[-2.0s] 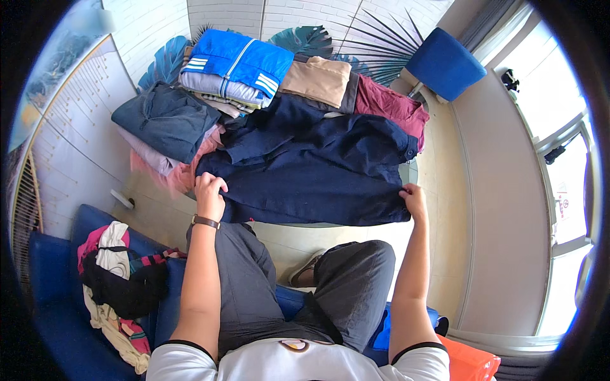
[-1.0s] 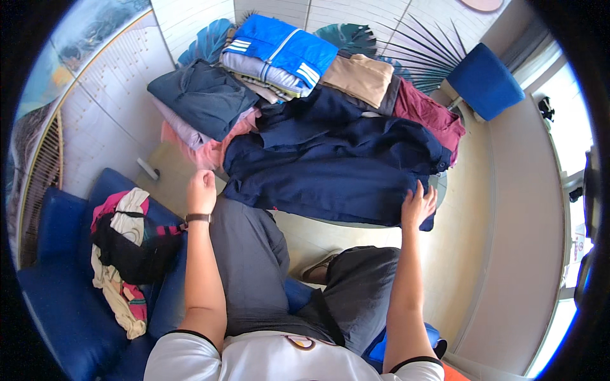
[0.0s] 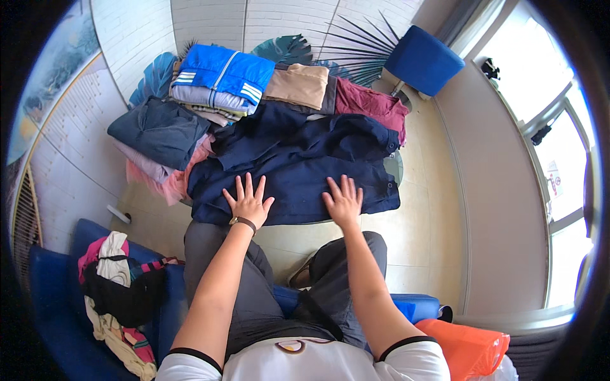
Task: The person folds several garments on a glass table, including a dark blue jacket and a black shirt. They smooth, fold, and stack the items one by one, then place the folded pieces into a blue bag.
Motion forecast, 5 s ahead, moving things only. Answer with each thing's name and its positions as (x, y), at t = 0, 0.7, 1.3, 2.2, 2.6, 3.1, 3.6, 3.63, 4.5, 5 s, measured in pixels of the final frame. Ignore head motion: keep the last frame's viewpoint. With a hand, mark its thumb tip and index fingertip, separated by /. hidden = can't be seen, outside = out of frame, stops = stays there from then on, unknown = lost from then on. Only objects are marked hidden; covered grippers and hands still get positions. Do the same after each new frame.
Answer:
dark blue jacket with red lining: (297, 167) (295, 168) (295, 166) (291, 170) (292, 168) (291, 176) (286, 168) (288, 166) (296, 190) (293, 189)
right hand: (325, 194)/(331, 177) (364, 199)/(368, 189) (323, 189)/(330, 175) (325, 143)/(339, 128) (325, 147)/(329, 141) (349, 170)/(355, 172) (375, 158)/(373, 155) (379, 160)/(376, 154) (380, 175)/(390, 170) (324, 169)/(332, 153)

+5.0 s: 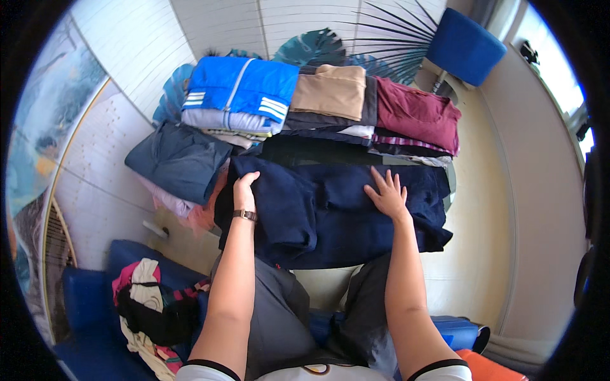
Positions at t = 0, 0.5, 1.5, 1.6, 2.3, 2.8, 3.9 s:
dark blue jacket with red lining: (332, 211) (318, 205) (316, 213) (312, 211) (326, 208) (328, 211) (338, 214)
left hand: (255, 173)/(258, 173) (256, 167)/(259, 167) (255, 174)/(253, 173) (246, 178)/(242, 175) (249, 188)/(230, 168) (299, 219)/(308, 192) (282, 190)/(291, 173)
right hand: (367, 186)/(376, 166) (306, 231)/(324, 224) (379, 205)/(372, 170) (384, 197)/(376, 167) (403, 184)/(407, 173) (382, 217)/(376, 199) (439, 202)/(439, 185)

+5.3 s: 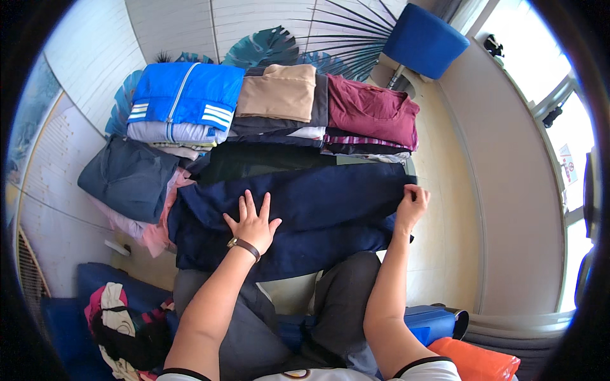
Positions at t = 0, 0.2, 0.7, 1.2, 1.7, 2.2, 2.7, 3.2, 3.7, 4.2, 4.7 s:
dark blue jacket with red lining: (295, 219) (293, 220) (283, 219) (278, 219) (277, 218) (272, 222) (280, 219) (292, 212) (299, 210) (306, 212) (316, 217)
left hand: (278, 220)/(267, 194) (281, 220)/(268, 194) (264, 207)/(259, 190) (201, 185)/(185, 172) (238, 192)/(236, 179) (243, 199)/(220, 177) (262, 244)/(246, 212) (260, 233)/(243, 207) (246, 237)/(235, 211) (353, 219)/(350, 191) (372, 217)/(375, 202)
right hand: (406, 190)/(405, 187) (397, 193)/(403, 185) (291, 208)/(297, 183) (294, 205)/(299, 181) (293, 201)/(299, 177) (272, 216)/(273, 189) (269, 215)/(274, 190) (307, 246)/(307, 226) (388, 216)/(393, 213) (385, 212)/(402, 209) (395, 230)/(397, 223)

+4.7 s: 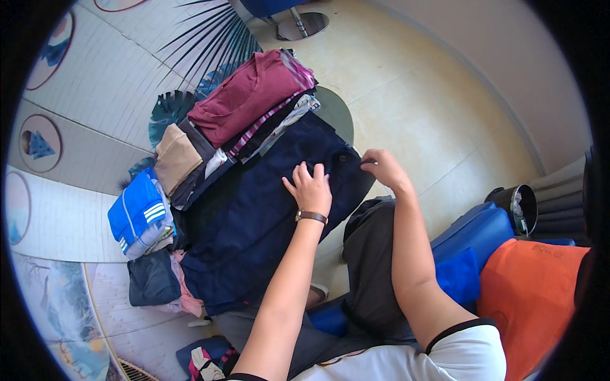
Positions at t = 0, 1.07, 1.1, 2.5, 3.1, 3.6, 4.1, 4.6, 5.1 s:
dark blue jacket with red lining: (274, 217) (275, 215) (276, 214) (242, 244) (235, 252) (230, 252) (234, 253) (235, 251) (235, 247)
left hand: (327, 177)/(317, 164) (327, 183)/(320, 160) (327, 183)/(321, 160) (244, 231)/(244, 228) (239, 236)/(236, 238) (233, 234)/(230, 234) (245, 231)/(229, 222) (250, 238)/(235, 232) (234, 241)/(233, 243)
right hand: (362, 169)/(361, 161) (339, 162)/(348, 142) (339, 162)/(346, 141) (262, 234)/(250, 208) (262, 241)/(249, 216) (255, 237)/(240, 217) (252, 229)/(236, 213) (247, 222)/(236, 207) (247, 229)/(235, 214)

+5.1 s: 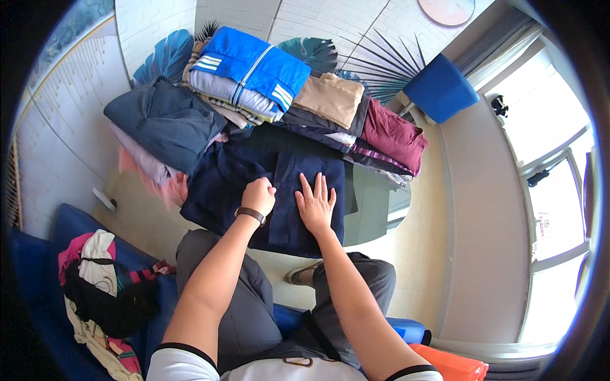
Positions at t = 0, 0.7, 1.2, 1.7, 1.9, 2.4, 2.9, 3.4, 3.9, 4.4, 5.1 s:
left hand: (274, 189)/(268, 189) (278, 191)/(277, 192) (271, 192)/(275, 191) (282, 190)/(279, 194) (284, 195)/(281, 196) (278, 193)/(275, 183) (277, 197)/(273, 188) (278, 196)/(280, 190) (278, 196)/(278, 189) (278, 199)/(282, 189) (213, 194)/(196, 184)
right hand: (297, 195)/(303, 176) (295, 202)/(295, 196) (288, 196)/(291, 191) (289, 193)/(289, 185) (291, 193)/(289, 184) (303, 181)/(308, 175) (292, 192)/(293, 185) (289, 194)/(290, 190) (289, 195)/(289, 191) (288, 195)/(290, 191) (270, 209)/(278, 179)

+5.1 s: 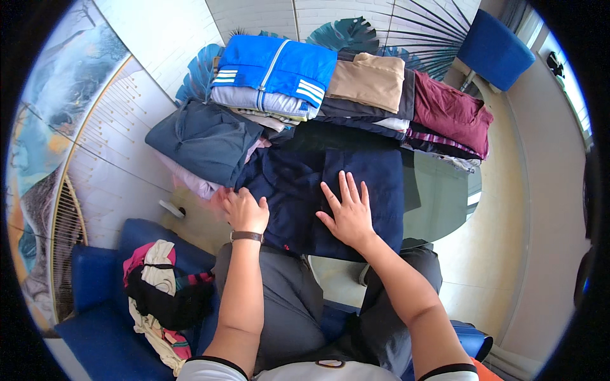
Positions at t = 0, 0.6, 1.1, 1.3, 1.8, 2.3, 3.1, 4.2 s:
dark blue jacket with red lining: (315, 202) (330, 198) (360, 199) (372, 204) (368, 205) (352, 215) (349, 214) (359, 215)
left hand: (263, 199)/(246, 191) (268, 186)/(268, 181) (371, 237)/(373, 208) (377, 239)/(386, 218) (364, 229)/(365, 196) (364, 225)/(369, 190) (359, 217)/(366, 199) (370, 235)/(373, 237)
right hand: (320, 211)/(326, 180) (333, 210)/(344, 184) (400, 177)/(378, 174) (384, 197)/(394, 184) (393, 188)/(395, 175) (399, 192)/(401, 181) (387, 225)/(384, 216) (402, 202)/(408, 219)

